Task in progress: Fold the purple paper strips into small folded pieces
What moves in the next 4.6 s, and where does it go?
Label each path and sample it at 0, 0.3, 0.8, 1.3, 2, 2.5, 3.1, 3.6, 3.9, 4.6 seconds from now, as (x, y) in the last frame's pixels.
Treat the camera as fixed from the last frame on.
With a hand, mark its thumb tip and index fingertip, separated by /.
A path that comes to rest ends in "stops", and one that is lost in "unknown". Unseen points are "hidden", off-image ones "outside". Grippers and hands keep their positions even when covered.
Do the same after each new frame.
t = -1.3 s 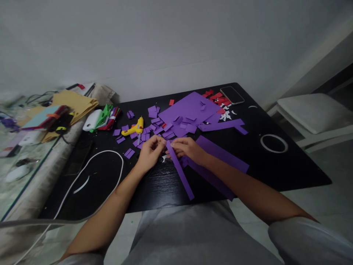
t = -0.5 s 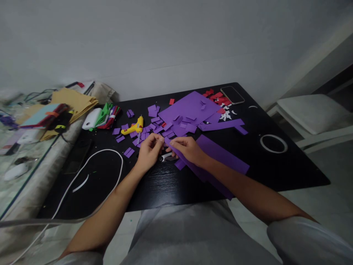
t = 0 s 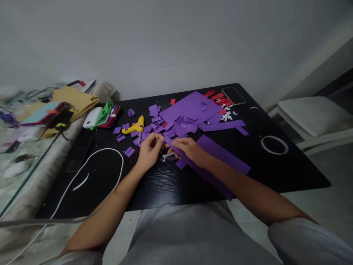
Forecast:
long purple paper strip: (183, 157) (183, 157) (187, 160) (188, 164) (188, 166) (183, 158) (179, 154) (176, 152) (173, 150) (170, 146)
left hand: (165, 137)/(163, 141) (165, 137)/(163, 141) (167, 141)/(166, 144) (169, 141)/(167, 145) (171, 142)/(168, 146) (163, 138)/(162, 141) (171, 140)/(168, 142) (167, 138)/(165, 143) (168, 141)/(167, 142) (170, 140)/(168, 143)
right hand: (171, 143)/(166, 147) (171, 143)/(167, 149) (172, 141)/(170, 147) (172, 143)/(172, 144) (173, 142)/(173, 143) (170, 143)/(168, 146) (169, 145)/(168, 147) (169, 145)/(168, 150) (169, 145)/(167, 148) (169, 145)/(169, 147)

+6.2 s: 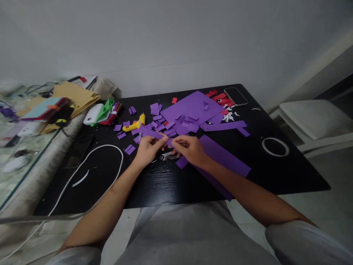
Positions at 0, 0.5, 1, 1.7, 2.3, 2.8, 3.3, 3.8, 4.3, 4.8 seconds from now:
long purple paper strip: (165, 139) (164, 139) (156, 138) (147, 135) (144, 133) (149, 132) (157, 130) (164, 133) (171, 144) (174, 144)
left hand: (169, 138)/(168, 141) (171, 141)/(170, 143) (169, 138)/(167, 141) (166, 136)/(164, 139) (164, 134)/(163, 137) (164, 134)/(162, 137) (167, 136)/(168, 133) (170, 138)/(164, 140) (175, 146)/(174, 144) (176, 150)/(172, 143)
right hand: (170, 143)/(170, 144) (171, 144)/(171, 144) (171, 143)/(171, 143) (172, 141)/(173, 142) (172, 140)/(174, 141) (175, 137)/(177, 134) (171, 145)/(171, 138) (170, 149)/(172, 142) (172, 143)/(173, 138) (174, 140)/(176, 138)

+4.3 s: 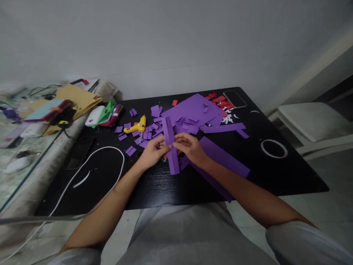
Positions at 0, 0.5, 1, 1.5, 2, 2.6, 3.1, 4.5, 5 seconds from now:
long purple paper strip: (171, 146) (175, 146) (174, 137) (167, 135) (165, 138) (168, 137) stops
left hand: (176, 147)/(174, 146) (176, 152)/(172, 145) (173, 147)/(169, 145) (170, 145)/(172, 141) (165, 136)/(156, 126) (164, 134)/(161, 134) stops
right hand: (173, 145)/(174, 140) (174, 142)/(177, 139) (176, 136)/(184, 144) (170, 145)/(172, 147) (174, 141)/(179, 136) (176, 139)/(180, 137) (176, 136)/(180, 133) (179, 134)/(180, 135) (175, 136)/(179, 138)

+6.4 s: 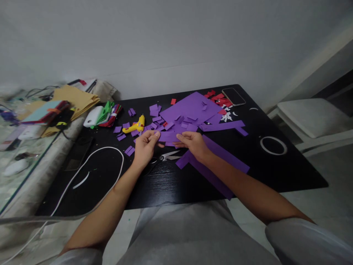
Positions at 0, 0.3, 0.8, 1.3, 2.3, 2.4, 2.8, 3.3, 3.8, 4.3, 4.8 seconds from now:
long purple paper strip: (168, 136) (168, 136) (169, 140) (171, 144) (172, 161) (173, 162) (172, 158) (172, 161) (172, 158) (175, 159) (171, 153)
left hand: (162, 132)/(161, 136) (161, 132)/(161, 136) (163, 138)/(162, 141) (168, 141)/(167, 144) (170, 148)/(169, 147) (170, 150)/(169, 149) (168, 146)/(167, 147) (170, 149)/(170, 149) (171, 146)/(169, 147) (170, 149)/(170, 149) (168, 143)/(167, 141)
right hand: (174, 135)/(180, 139) (174, 134)/(181, 139) (175, 135)/(177, 138) (174, 135)/(175, 139) (172, 146)/(172, 147) (172, 148)/(172, 149) (172, 145)/(174, 145) (173, 147)/(174, 148) (171, 146)/(172, 145) (172, 148)/(173, 148) (173, 141)/(174, 140)

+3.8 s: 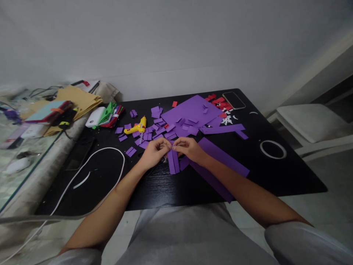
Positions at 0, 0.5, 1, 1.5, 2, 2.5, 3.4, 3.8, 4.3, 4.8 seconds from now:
long purple paper strip: (173, 160) (176, 161) (172, 155) (170, 152) (171, 152) (176, 146) (163, 134) (162, 134) (164, 141) (165, 141)
left hand: (172, 147)/(170, 148) (171, 150)/(171, 150) (169, 145)/(168, 142) (169, 145)/(172, 140) (172, 146)/(173, 140) (173, 148)/(171, 142) (166, 138)/(165, 144) (169, 141)/(158, 127) (168, 143)/(156, 133) (164, 141)/(157, 130)
right hand: (172, 148)/(173, 147) (173, 149)/(174, 150) (174, 143)/(175, 142) (173, 147)/(172, 138) (174, 143)/(174, 139) (174, 140)/(174, 141) (173, 147)/(173, 143) (171, 147)/(172, 143) (173, 142)/(174, 140) (174, 142)/(174, 140)

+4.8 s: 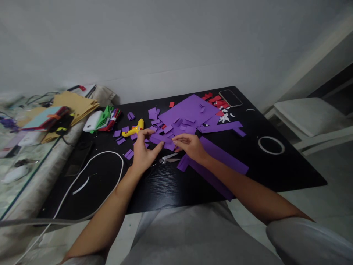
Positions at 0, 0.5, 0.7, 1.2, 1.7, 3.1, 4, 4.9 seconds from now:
long purple paper strip: (163, 142) (161, 145) (160, 146) (158, 145) (158, 146) (157, 150) (157, 147) (157, 145)
left hand: (162, 142)/(154, 132) (165, 145)/(163, 135) (166, 145)/(164, 137) (168, 145)/(164, 138) (169, 146)/(165, 140) (168, 149)/(170, 150) (166, 144)/(169, 142) (167, 144)/(168, 141)

